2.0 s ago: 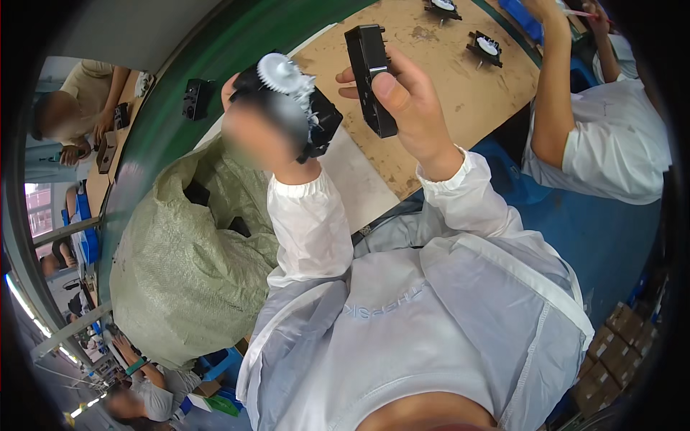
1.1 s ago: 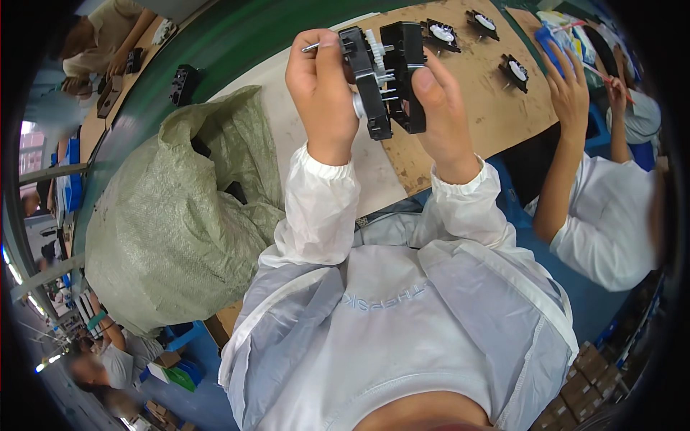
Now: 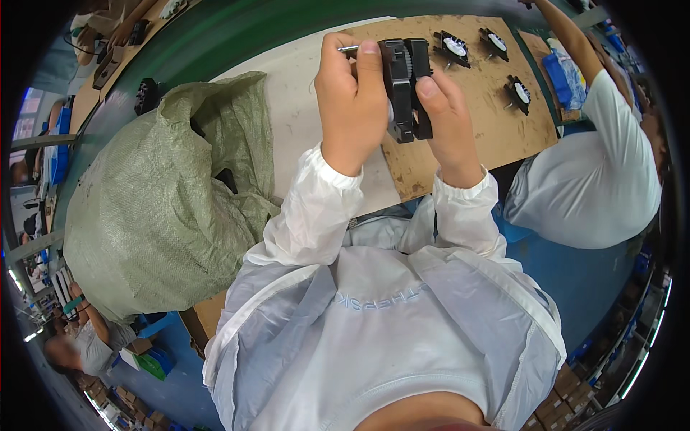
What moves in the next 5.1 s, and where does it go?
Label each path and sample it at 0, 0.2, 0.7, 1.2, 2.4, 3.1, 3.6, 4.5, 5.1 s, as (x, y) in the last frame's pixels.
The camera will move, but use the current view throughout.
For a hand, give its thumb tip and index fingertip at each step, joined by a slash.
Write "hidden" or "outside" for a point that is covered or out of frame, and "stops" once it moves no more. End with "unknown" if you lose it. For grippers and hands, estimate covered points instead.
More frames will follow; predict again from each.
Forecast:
black gear plate with white gears and crank: (397, 88) (387, 85) (346, 36) (310, 2) stops
black plastic cover: (420, 86) (405, 83) (355, 32) outside stops
black gear plate with white gears and crank: (453, 47) (453, 47) (453, 47) (453, 47) (451, 43) (383, 54) (357, 65) (368, 66) (362, 51)
black plastic cover: hidden hidden hidden (268, 125) (488, 118) (446, 67) (404, 62) (391, 66) (388, 53)
left hand: (372, 47)/(371, 49) (362, 47)/(360, 46) (237, 185)/(228, 172) (260, 136)/(255, 125) (435, 48)/(428, 48) (311, 12)/(323, 16) (294, 22)/(309, 25) (320, 27)/(324, 38) (370, 64)/(348, 41)
right hand: (418, 80)/(395, 74) (401, 74)/(380, 71) outside (305, 132)/(286, 90) (502, 108)/(482, 86) (443, 57)/(425, 6) (401, 53)/outside (395, 58)/(369, 14) (409, 33)/(383, 3)

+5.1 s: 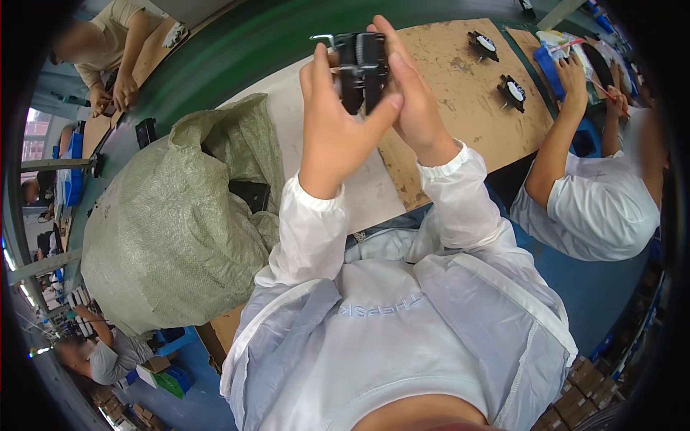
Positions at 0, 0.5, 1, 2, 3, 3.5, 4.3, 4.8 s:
black gear plate with white gears and crank: (350, 71) (340, 82) (335, 78) (385, 84) (318, 86) (299, 30) stops
black plastic cover: (373, 71) (357, 85) (345, 87) (391, 86) (321, 86) (299, 28) stops
black gear plate with white gears and crank: hidden hidden hidden hidden (459, 63) (459, 63) (461, 61) (446, 57)
black plastic cover: (250, 195) (250, 195) (250, 195) (250, 195) (250, 191) (263, 186) (522, 124) (508, 113)
left hand: (362, 82)/(340, 61) (356, 112)/(328, 70) (354, 110)/(323, 75) (372, 114)/(360, 71) (250, 202)/(244, 182) (272, 201)/(255, 167) (461, 82)/(448, 85) (426, 59)/(418, 60)
right hand: (395, 48)/(369, 21) (383, 49)/(354, 38) (372, 49)/(337, 32) (421, 48)/(375, 43) (324, 81)/(305, 61) (311, 146)/(290, 127) (528, 131)/(512, 107) (514, 115)/(495, 85)

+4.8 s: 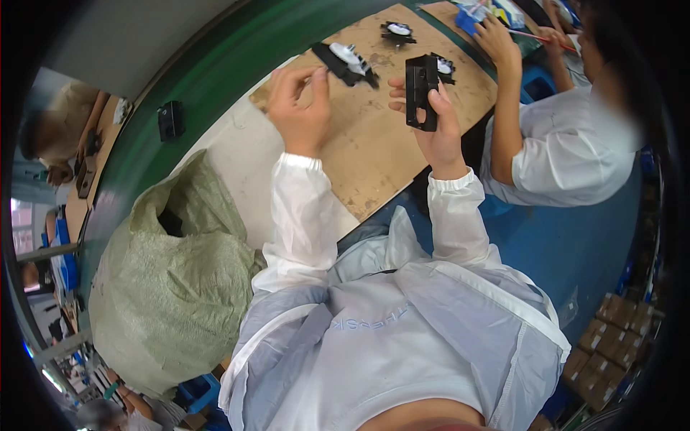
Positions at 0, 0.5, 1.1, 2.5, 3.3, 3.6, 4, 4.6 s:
black gear plate with white gears and crank: (345, 62) (269, 141) (268, 141) (241, 132) hidden hidden hidden (175, 136)
black plastic cover: (422, 93) (289, 126) (271, 137) (242, 128) hidden hidden hidden (173, 134)
black plastic cover: hidden hidden hidden hidden hidden (212, 280) (213, 245) (431, 130)
green woven sack: (170, 286) (170, 286) (170, 286) (170, 286) (158, 317) (152, 302) (153, 296) (170, 287)
left hand: (325, 72)/(320, 76) (216, 116)/(248, 113) (216, 115)/(246, 113) (266, 118)/(250, 113) (211, 310)/(179, 307) (206, 311)/(182, 306) (203, 269)/(199, 271) (358, 105)/(346, 111)
right hand: (434, 92)/(407, 68) (306, 125)/(291, 73) (302, 118)/(280, 79) (294, 94)/(267, 85) (206, 66)/(204, 59) (208, 210)/(189, 207) (241, 238)/(202, 227) (417, 160)/(429, 106)

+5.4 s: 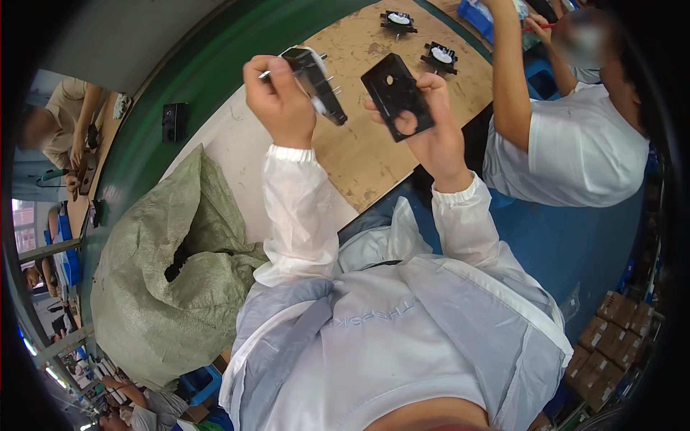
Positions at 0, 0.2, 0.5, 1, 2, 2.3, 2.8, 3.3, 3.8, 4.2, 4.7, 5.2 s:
black gear plate with white gears and crank: (314, 84) (299, 102) (286, 109) (281, 113) (259, 107) (256, 123) hidden hidden hidden hidden (131, 162) (131, 162)
black plastic cover: (397, 97) (353, 91) (310, 97) (297, 102) (271, 98) (266, 122) hidden hidden hidden hidden (129, 161) (129, 161)
black plastic cover: hidden hidden hidden hidden hidden hidden hidden hidden (215, 285) (215, 262) (285, 131) (406, 99)
green woven sack: (170, 280) (170, 280) (170, 280) (170, 280) (170, 280) (170, 280) (159, 282) (147, 298) (152, 300) (152, 294) (169, 278) (169, 278)
left hand: (287, 61)/(288, 65) (253, 68)/(272, 73) (241, 80)/(262, 81) (243, 82)/(259, 83) (303, 105)/(265, 85) (299, 132)/(266, 107) (229, 274)/(198, 266) (204, 318)/(151, 309) (209, 328)/(154, 325) (205, 299)/(180, 294) (278, 136)/(269, 131) (363, 70)/(358, 80)
right hand: (423, 104)/(412, 72) (366, 103)/(367, 69) (330, 107)/(329, 66) (323, 106)/(319, 61) (320, 84)/(317, 33) (310, 78)/(292, 62) (246, 40)/(243, 43) (230, 259)/(193, 279) (236, 268)/(197, 287) (233, 238)/(206, 243) (286, 137)/(287, 117) (423, 94)/(395, 94)

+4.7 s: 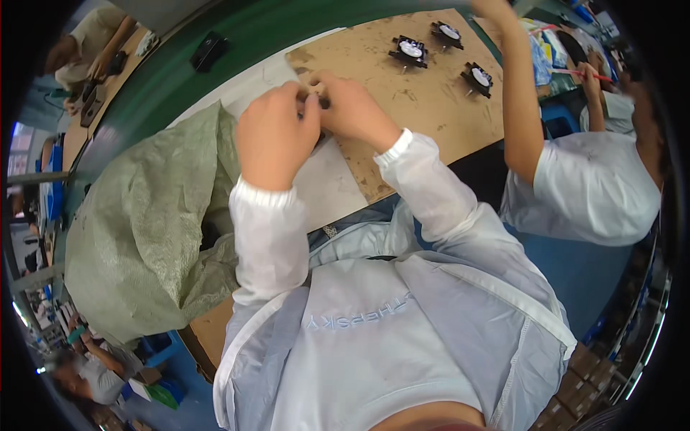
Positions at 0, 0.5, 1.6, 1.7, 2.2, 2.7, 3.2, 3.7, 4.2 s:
black gear plate with white gears and crank: (410, 51) (408, 47) (366, 51) (364, 52) (361, 51) (356, 51) (324, 37) (309, 57) (314, 3)
black plastic cover: (315, 102) (442, 103) (409, 49) (398, 45) (388, 48) (378, 47) (347, 39) (329, 60) (314, 1)
left hand: (310, 104)/(302, 97) (402, 65)/(394, 74) (320, 23)/(336, 25) (322, 24)/(339, 26) (319, 24)/(339, 28) (318, 28)/(339, 35) (351, 50)/(334, 36) (334, 75)/(300, 45) (319, 137)/(280, 87)
right hand: (312, 109)/(317, 90) (458, 103)/(430, 96) (430, 68)/(431, 49) (418, 64)/(420, 44) (403, 68)/(403, 45) (388, 66)/(390, 47) (371, 55)/(370, 22) (347, 20)/(328, 17) (319, 5)/(326, 2)

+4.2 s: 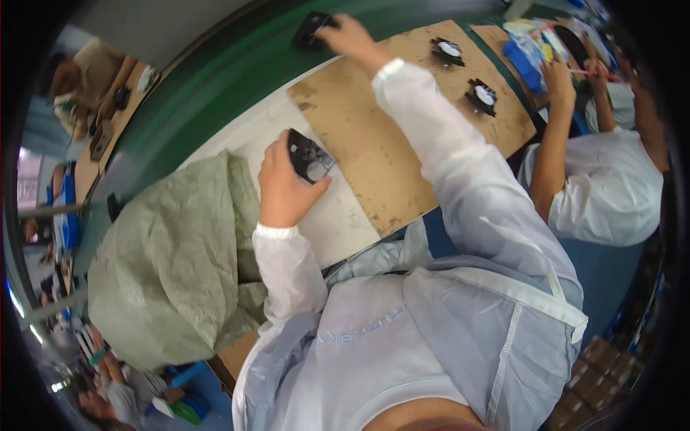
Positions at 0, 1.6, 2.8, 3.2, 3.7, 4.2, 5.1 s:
black gear plate with white gears and crank: (315, 32) (125, 193) stops
black plastic cover: (314, 29) (123, 191) stops
black gear plate with white gears and crank: (446, 52) (376, 87) (372, 93) (371, 95) (367, 100) (361, 101) (355, 95)
black plastic cover: (308, 157) (417, 82) (402, 90) (394, 89) (389, 94) (380, 94) (369, 93)
left hand: (332, 176)/(290, 128) (338, 42)/(352, 52) unknown
right hand: (320, 33)/(327, 28) (417, 73)/(400, 49) (410, 78)/(382, 69) (398, 75)/(374, 69) (397, 73)/(368, 79) (384, 72)/(357, 84) (375, 71)/(350, 71)

